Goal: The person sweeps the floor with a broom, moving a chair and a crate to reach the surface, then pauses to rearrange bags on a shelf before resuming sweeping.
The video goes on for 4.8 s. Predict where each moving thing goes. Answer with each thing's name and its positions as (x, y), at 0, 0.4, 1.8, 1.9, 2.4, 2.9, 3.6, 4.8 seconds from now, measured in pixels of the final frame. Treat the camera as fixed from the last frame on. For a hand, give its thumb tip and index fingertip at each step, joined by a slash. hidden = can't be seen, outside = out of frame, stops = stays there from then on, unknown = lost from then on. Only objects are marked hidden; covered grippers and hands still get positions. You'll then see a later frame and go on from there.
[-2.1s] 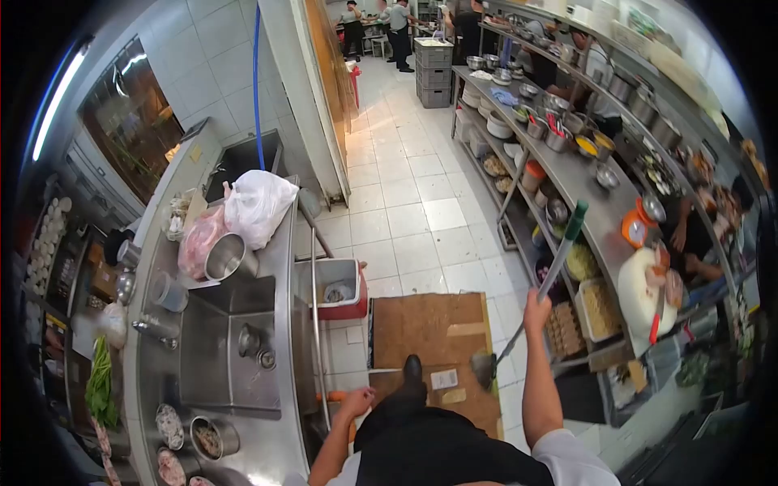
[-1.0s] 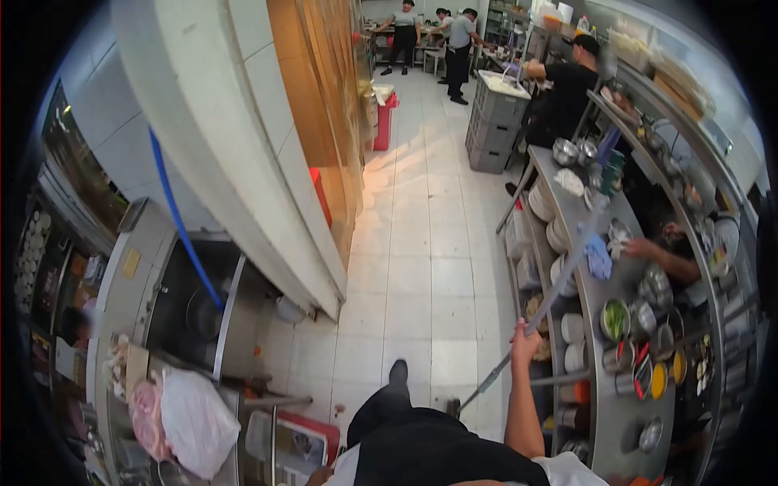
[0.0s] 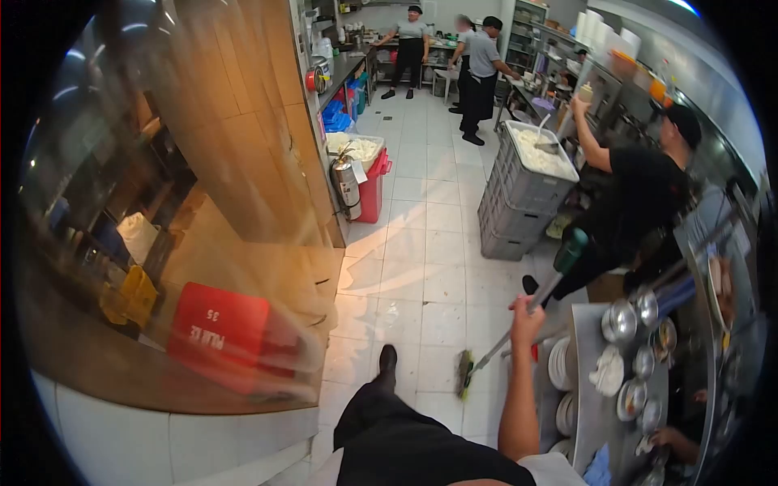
green broom with grey handle: (515, 326) (512, 290) (466, 96) (462, 95) (453, 76) (447, 81) (426, 69) (408, 54)
left hand: (324, 474)/(323, 478) (359, 268)/(355, 271) (416, 96)/(417, 95) (418, 89)/(419, 90) (410, 125)/(408, 127) (415, 83)/(414, 87) (434, 62)/(435, 65) (408, 53)/(412, 56)
right hand: (519, 297)/(516, 308) (488, 304)/(490, 310) (470, 94)/(468, 97) (465, 94)/(465, 96) (449, 75)/(450, 78) (440, 83)/(441, 86) (433, 86)/(433, 88) (446, 92)/(446, 94)

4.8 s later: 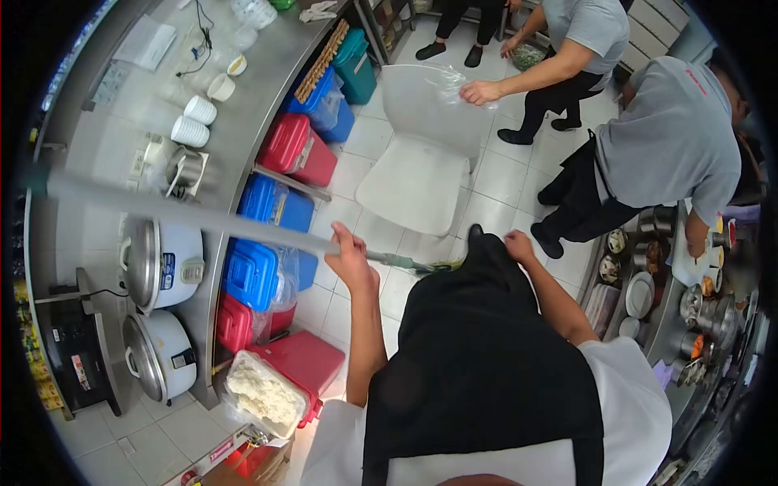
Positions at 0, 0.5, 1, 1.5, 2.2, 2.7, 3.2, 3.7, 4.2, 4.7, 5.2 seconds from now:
green broom with grey handle: (328, 247) (349, 173) (524, 116) (527, 45) (567, 29) (625, 44) (608, 53) (615, 54) (621, 43) (611, 38) (612, 46)
left hand: (332, 222)/(350, 243) (372, 160)/(382, 186) (529, 113)/(520, 124) (529, 85)/(522, 85) (554, 73)/(548, 73) (618, 85)/(615, 82) (594, 88)/(590, 85) (605, 85)/(604, 83) (608, 72)/(608, 73) (597, 70)/(593, 69) (597, 81)/(593, 78)
right hand: (504, 240)/(504, 239) (508, 240)/(511, 243) (614, 42)/(577, 19) outside/(553, 1) outside outside/(627, 0) (630, 4)/(626, 9) (616, 21)/(616, 24) (630, 1)/(626, 3) outside (629, 8)/(624, 9)

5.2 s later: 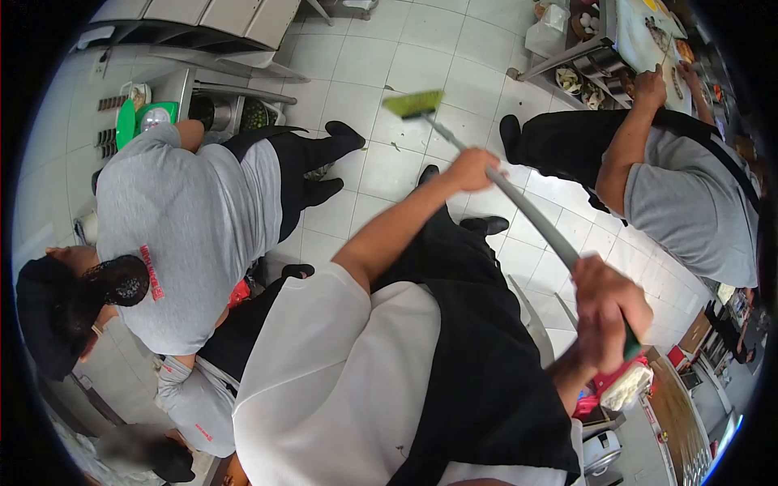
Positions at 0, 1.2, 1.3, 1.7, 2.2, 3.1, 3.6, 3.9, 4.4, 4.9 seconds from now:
green broom with grey handle: (491, 173) (469, 177) (480, 179) (478, 180) (461, 25) (550, 193) (505, 197) (498, 287) (465, 313) (372, 342)
left hand: (504, 174)/(488, 172) (485, 164)/(470, 171) (491, 162)/(476, 169) (490, 174)/(484, 176) (477, 45)/(479, 36) (530, 184)/(529, 181) (504, 175)/(494, 172) (504, 248)/(497, 245) (486, 262)/(484, 258) (395, 284)/(394, 283)
right hand: (608, 305)/(596, 307) (577, 375)/(573, 355) (614, 440)/(601, 408) (601, 326)/(585, 319) (486, 50)/(482, 55) (592, 346)/(585, 341) (585, 364)/(580, 361) (555, 438)/(552, 426) (519, 464)/(519, 453) (484, 476)/(484, 466)

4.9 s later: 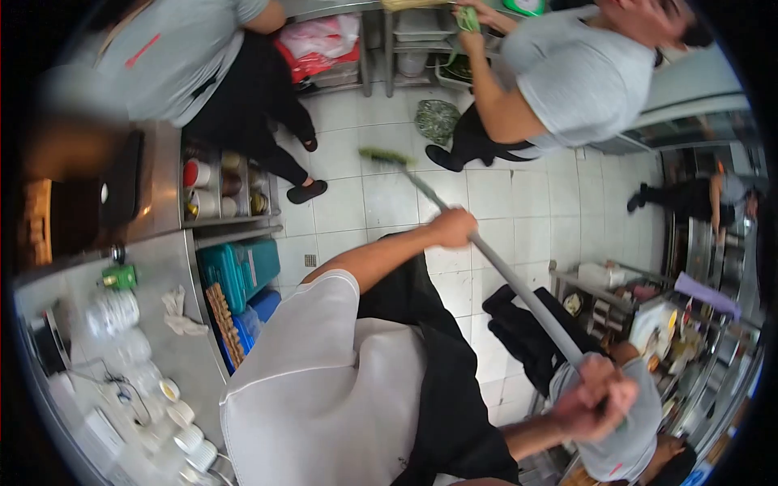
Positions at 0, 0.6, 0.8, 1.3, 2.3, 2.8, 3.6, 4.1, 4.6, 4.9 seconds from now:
green broom with grey handle: (474, 237) (486, 339) (498, 331) (485, 392) (467, 439) (444, 466) outside (473, 446) (443, 352) (404, 280)
left hand: (470, 237)/(466, 236) (488, 317)/(477, 316) (477, 304)/(478, 304) (458, 386)/(455, 376) (445, 408)/(447, 410) (421, 439)/(419, 442) (430, 455)/(426, 459) (446, 413)/(445, 414) (420, 298)/(423, 300) (389, 222)/(392, 224)
right hand: (615, 395)/(605, 392) (558, 464)/(552, 457) (552, 473)/(550, 464) outside outside outside outside outside (591, 385)/(578, 372) (604, 342)/(587, 319)

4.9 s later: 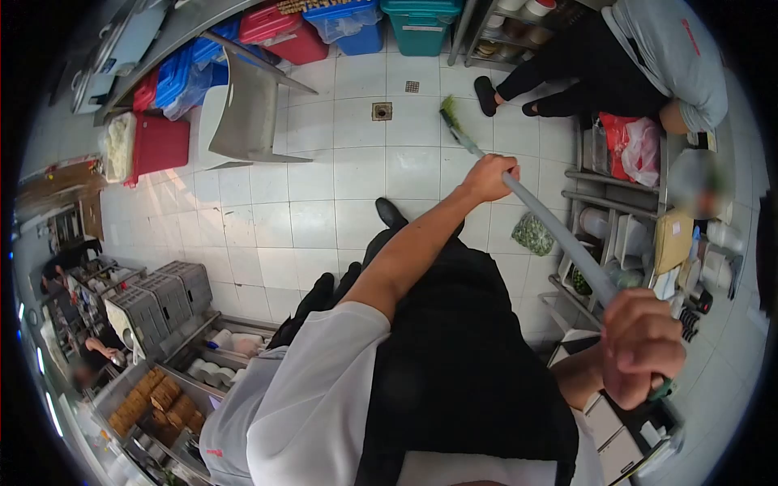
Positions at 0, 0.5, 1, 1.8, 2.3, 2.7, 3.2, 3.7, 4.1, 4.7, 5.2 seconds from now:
green broom with grey handle: (511, 182) (474, 113) (419, 107) (325, 95) (415, 161) (428, 180) (339, 161) (343, 216) (397, 178) (349, 151) (244, 224)
left hand: (512, 174)/(507, 176) (490, 114)/(485, 119) (459, 112)/(449, 119) (355, 87)/(350, 89) (444, 148)/(434, 154) (456, 175)/(450, 179) (382, 144)/(380, 147) (390, 200)/(385, 204) (429, 177)/(421, 181) (384, 163)/(378, 167) (301, 219)/(296, 219)
right hand: (625, 386)/(626, 364) (621, 290)/(611, 291) (432, 287)/(455, 279) (341, 151)/(338, 151) (548, 300)/(528, 297) (473, 298)/(475, 296) (363, 244)/(369, 247) (398, 304)/(396, 311) (604, 243)/(583, 251) (460, 87)/(447, 87) (181, 241)/(208, 239)

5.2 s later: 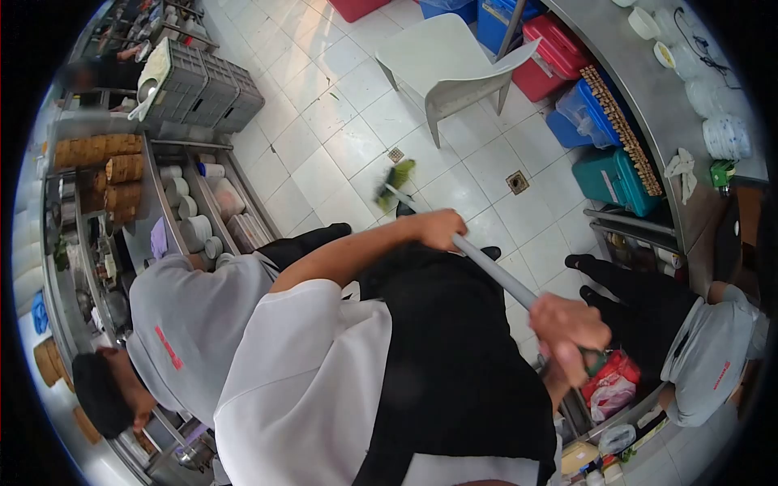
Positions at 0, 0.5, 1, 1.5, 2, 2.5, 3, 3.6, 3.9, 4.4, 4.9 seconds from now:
green broom with grey handle: (462, 243) (454, 201) (580, 285) (568, 328) (575, 344) (583, 355) (585, 356) (597, 357) (604, 350) (602, 356) (659, 291)
left hand: (459, 252)/(451, 242) (472, 231)/(488, 215) (315, 173)/(305, 164) (462, 79)/(462, 53) (477, 82)/(487, 73) (481, 82)/(493, 74) (484, 83)/(495, 76) (483, 82)/(494, 76) (483, 83)/(494, 76) (482, 82)/(493, 75) (574, 271)/(610, 257)
right hand: (554, 353)/(546, 352) (660, 441)/(626, 431) (698, 415)/(685, 417) outside (628, 455)/(620, 448) (628, 458)/(615, 452) (636, 451)/(625, 445) (647, 436)/(639, 433) (657, 424)/(647, 422) (646, 437)/(635, 434) (691, 464)/(675, 463)

